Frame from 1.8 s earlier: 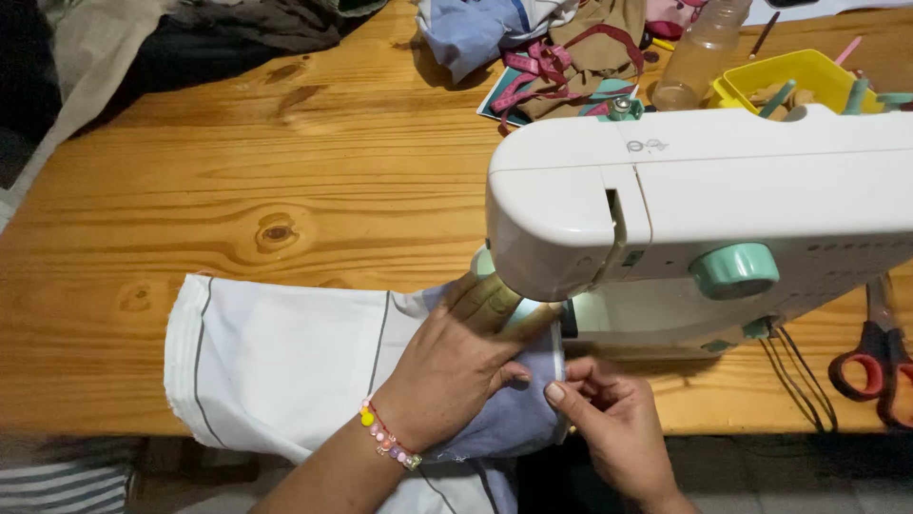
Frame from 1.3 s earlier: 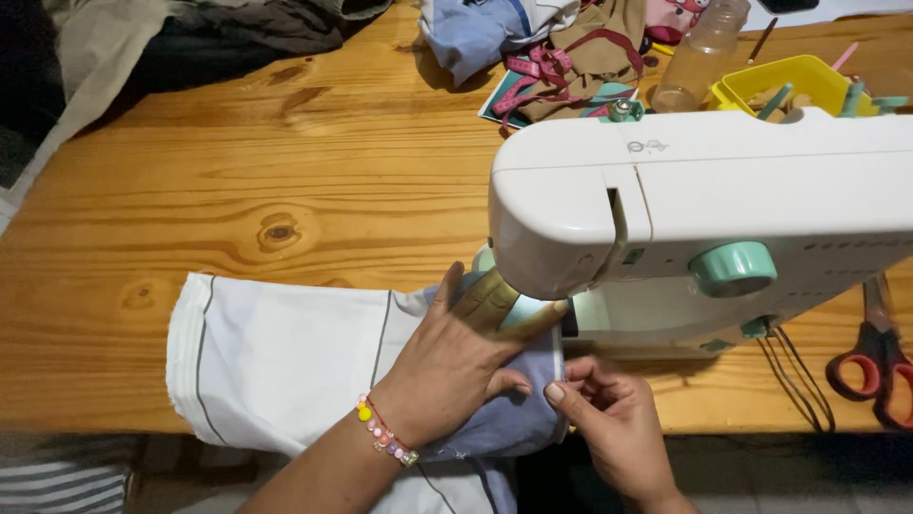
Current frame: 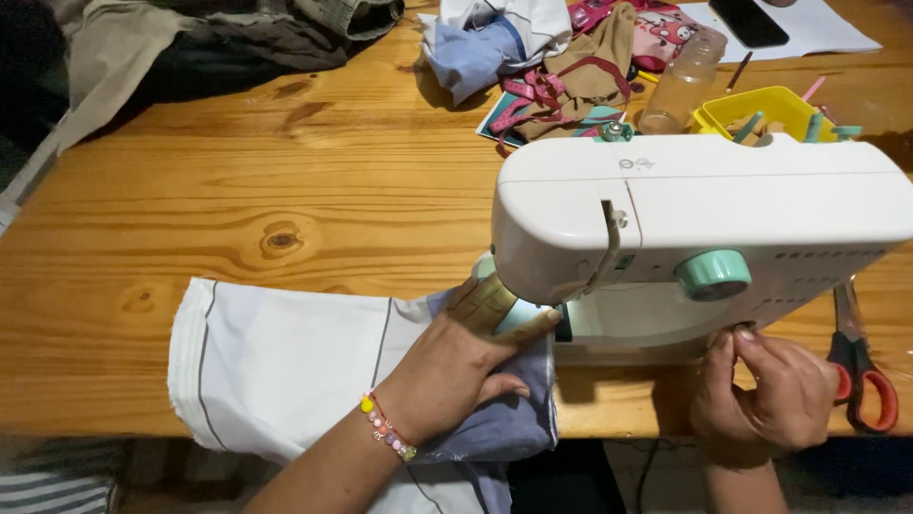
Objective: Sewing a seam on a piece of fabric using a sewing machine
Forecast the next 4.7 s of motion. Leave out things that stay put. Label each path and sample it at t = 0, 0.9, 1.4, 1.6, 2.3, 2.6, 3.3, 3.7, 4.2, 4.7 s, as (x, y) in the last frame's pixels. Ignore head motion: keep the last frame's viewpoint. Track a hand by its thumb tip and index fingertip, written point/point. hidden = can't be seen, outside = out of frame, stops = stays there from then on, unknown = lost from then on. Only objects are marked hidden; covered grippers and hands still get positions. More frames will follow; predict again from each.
left hand: (537, 393)/(559, 312) (533, 410)/(555, 326) (520, 425)/(562, 329) (520, 409)/(558, 324) (520, 428)/(562, 322) (516, 429)/(565, 321) (514, 427)/(558, 317) stops
right hand: (735, 331)/(738, 339) (738, 329)/(740, 338) (603, 385)/(601, 362) (548, 386)/(539, 365) (535, 397)/(536, 399) (535, 397)/(534, 396) (532, 397)/(541, 403) (538, 395)/(541, 399) (602, 283)/(604, 284) outside/(902, 212)

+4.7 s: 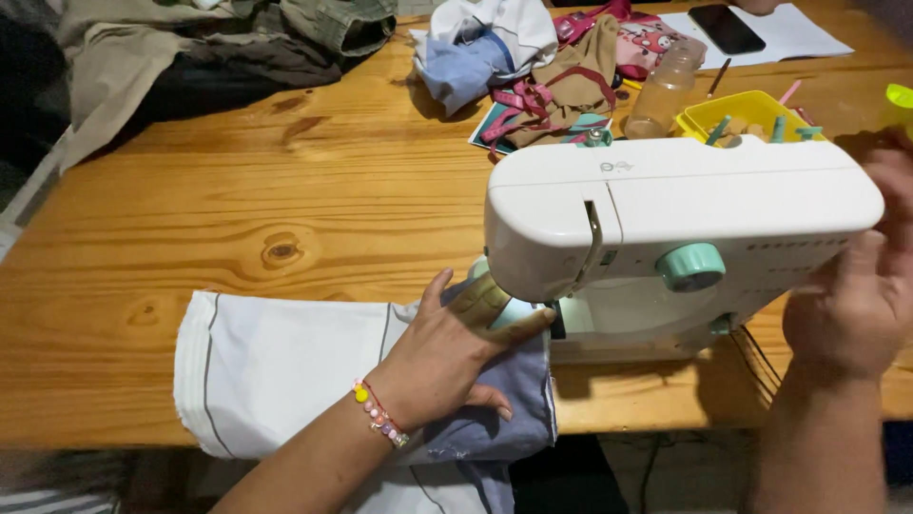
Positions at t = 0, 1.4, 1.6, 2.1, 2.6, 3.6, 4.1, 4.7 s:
white and blue striped fabric: (364, 376) (363, 374) (365, 374) (362, 371) (362, 366) (369, 393) stops
left hand: (506, 423)/(549, 312) (507, 418)/(551, 312) (508, 419)/(552, 312) (506, 420)/(550, 314) (509, 417)/(534, 323) (538, 404)/(530, 400) (537, 405)/(536, 410) (523, 404)/(539, 382)
right hand: (879, 239)/(861, 204) (869, 299)/(853, 301) (631, 304)/(610, 290) (606, 317)/(600, 327) (536, 383)/(537, 386) (538, 383)/(536, 375) (541, 388)/(546, 387) (547, 392)/(545, 376)

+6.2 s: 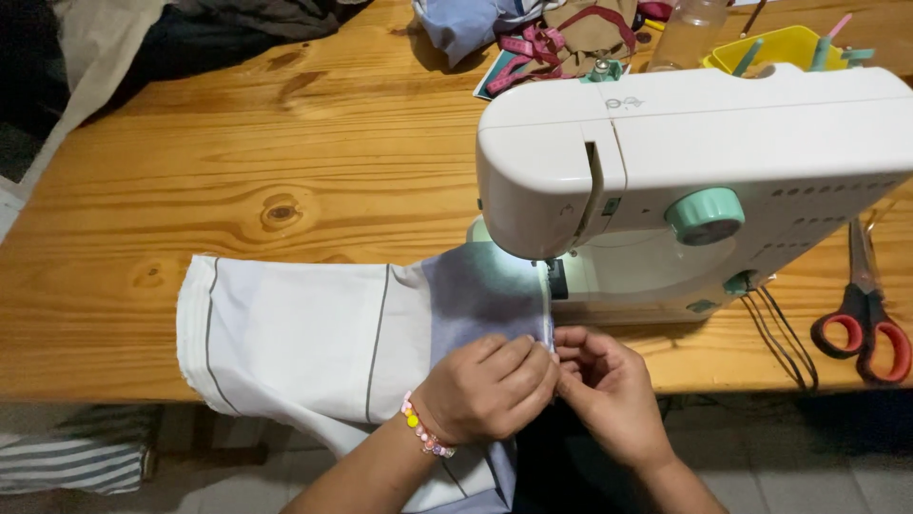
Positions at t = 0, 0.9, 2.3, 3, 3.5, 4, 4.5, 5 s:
white and blue striped fabric: (368, 354) (367, 352) (366, 331) (363, 335) (365, 337) (364, 339) (364, 342) (387, 346)
left hand: (551, 378)/(552, 367) (518, 349)/(540, 325) (516, 354)/(546, 277) (521, 343)/(545, 267) (510, 346)/(549, 267) (500, 370)/(549, 267) (493, 364)/(548, 269) (397, 289)/(404, 226)
right hand: (544, 367)/(546, 342) (542, 346)/(551, 363) (549, 365)/(550, 376) (551, 361)/(552, 370) (550, 364)/(552, 369) (549, 366)/(549, 362) (548, 362)/(547, 362) (553, 362)/(544, 350)

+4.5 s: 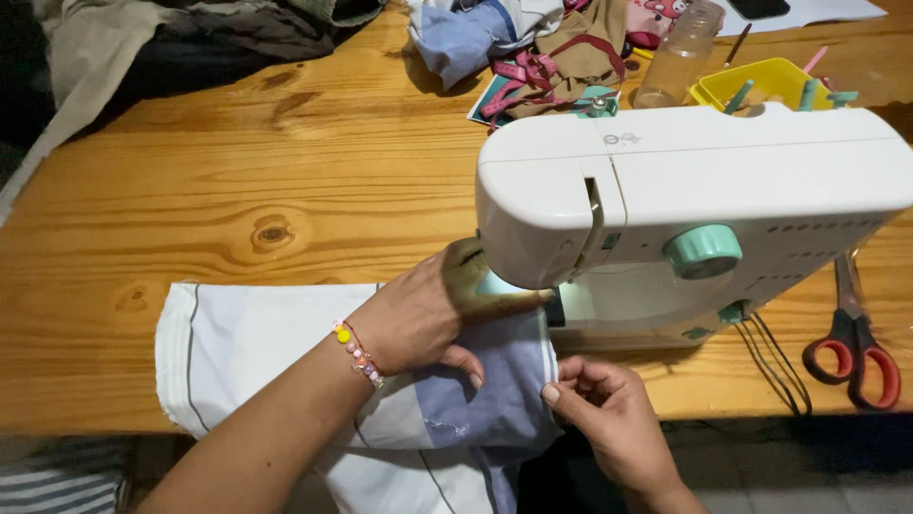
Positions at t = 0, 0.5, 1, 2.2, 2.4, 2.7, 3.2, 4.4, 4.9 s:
white and blue striped fabric: (357, 371) (380, 373) (372, 390) (362, 375) stops
left hand: (490, 395)/(544, 298) (391, 317)/(399, 253) (147, 319)/(141, 324) (527, 490)/(524, 485) (529, 485)/(513, 482) (513, 495)/(515, 500) (513, 510)/(512, 509) (523, 513)/outside (530, 513)/outside
right hand: (544, 390)/(543, 389) (549, 390)/(540, 377) (549, 438)/(549, 434) (547, 486)/(548, 463) (553, 496)/(544, 465) (527, 472)/(518, 453) (525, 471)/(521, 463) outside/(533, 487) outside/(528, 488)

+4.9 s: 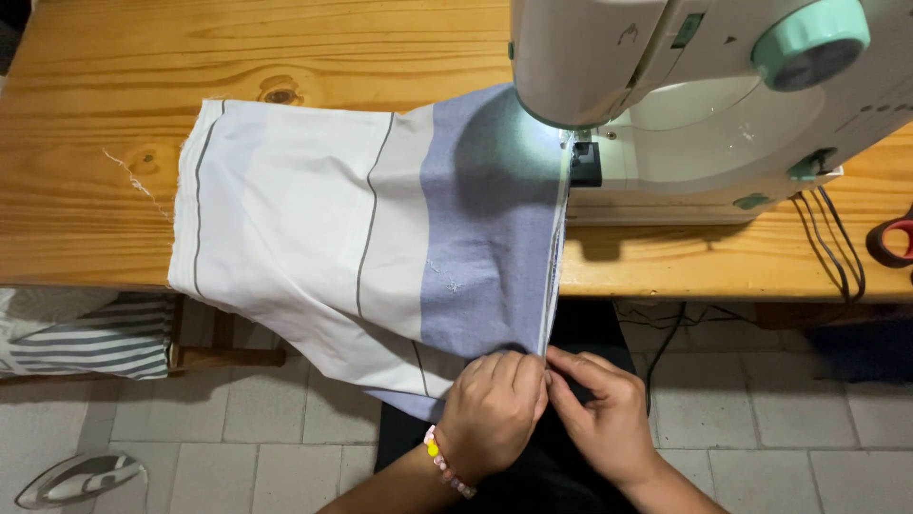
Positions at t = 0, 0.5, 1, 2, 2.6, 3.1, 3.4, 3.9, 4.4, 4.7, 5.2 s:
white and blue striped fabric: (382, 238) (381, 238) (382, 237) (379, 243) (389, 238) (395, 230) (396, 226) (394, 223) stops
left hand: (544, 368)/(530, 386) (541, 373)/(525, 395) (543, 372)/(532, 386) (536, 240)/(561, 203) (522, 217)/(572, 187) (523, 202)/(588, 166) (519, 199)/(590, 168) (517, 192)/(592, 166) (515, 187)/(592, 157) (514, 185)/(591, 153) (519, 176)/(592, 147)
right hand: (549, 374)/(543, 350) (551, 375)/(545, 354) (551, 377)/(543, 355) (544, 350)/(569, 317) (562, 362)/(570, 257) (583, 362)/(576, 261) (583, 356)/(567, 264) (583, 349)/(571, 262) (579, 348)/(572, 263) stops

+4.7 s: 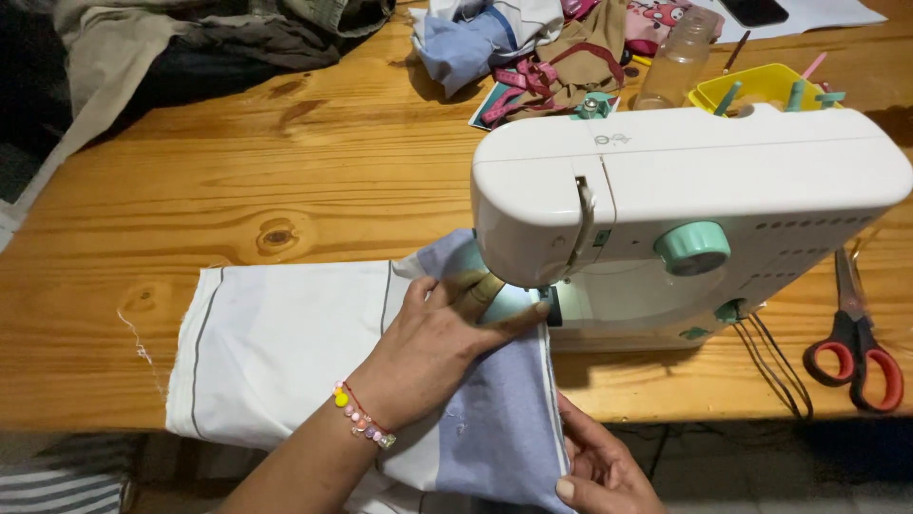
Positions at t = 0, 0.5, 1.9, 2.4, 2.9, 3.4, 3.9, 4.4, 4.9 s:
white and blue striped fabric: (371, 368) (372, 368) (373, 364) (372, 363) (372, 360) (370, 362) (375, 362) (374, 378) (379, 391)
left hand: (484, 334)/(547, 308) (488, 326)/(547, 305) (494, 312)/(546, 297) (482, 296)/(547, 297) (488, 296)/(549, 294) (462, 288)/(545, 292) (341, 319)/(298, 271) (204, 291)/(197, 301) (521, 380)/(530, 302)
right hand: (558, 486)/(548, 395) (560, 480)/(551, 395) (557, 458)/(553, 381) (554, 449)/(552, 376) (553, 446)/(555, 378) (555, 440)/(558, 392) (550, 431)/(553, 436) (542, 452)/(542, 461) (551, 470)/(561, 484)

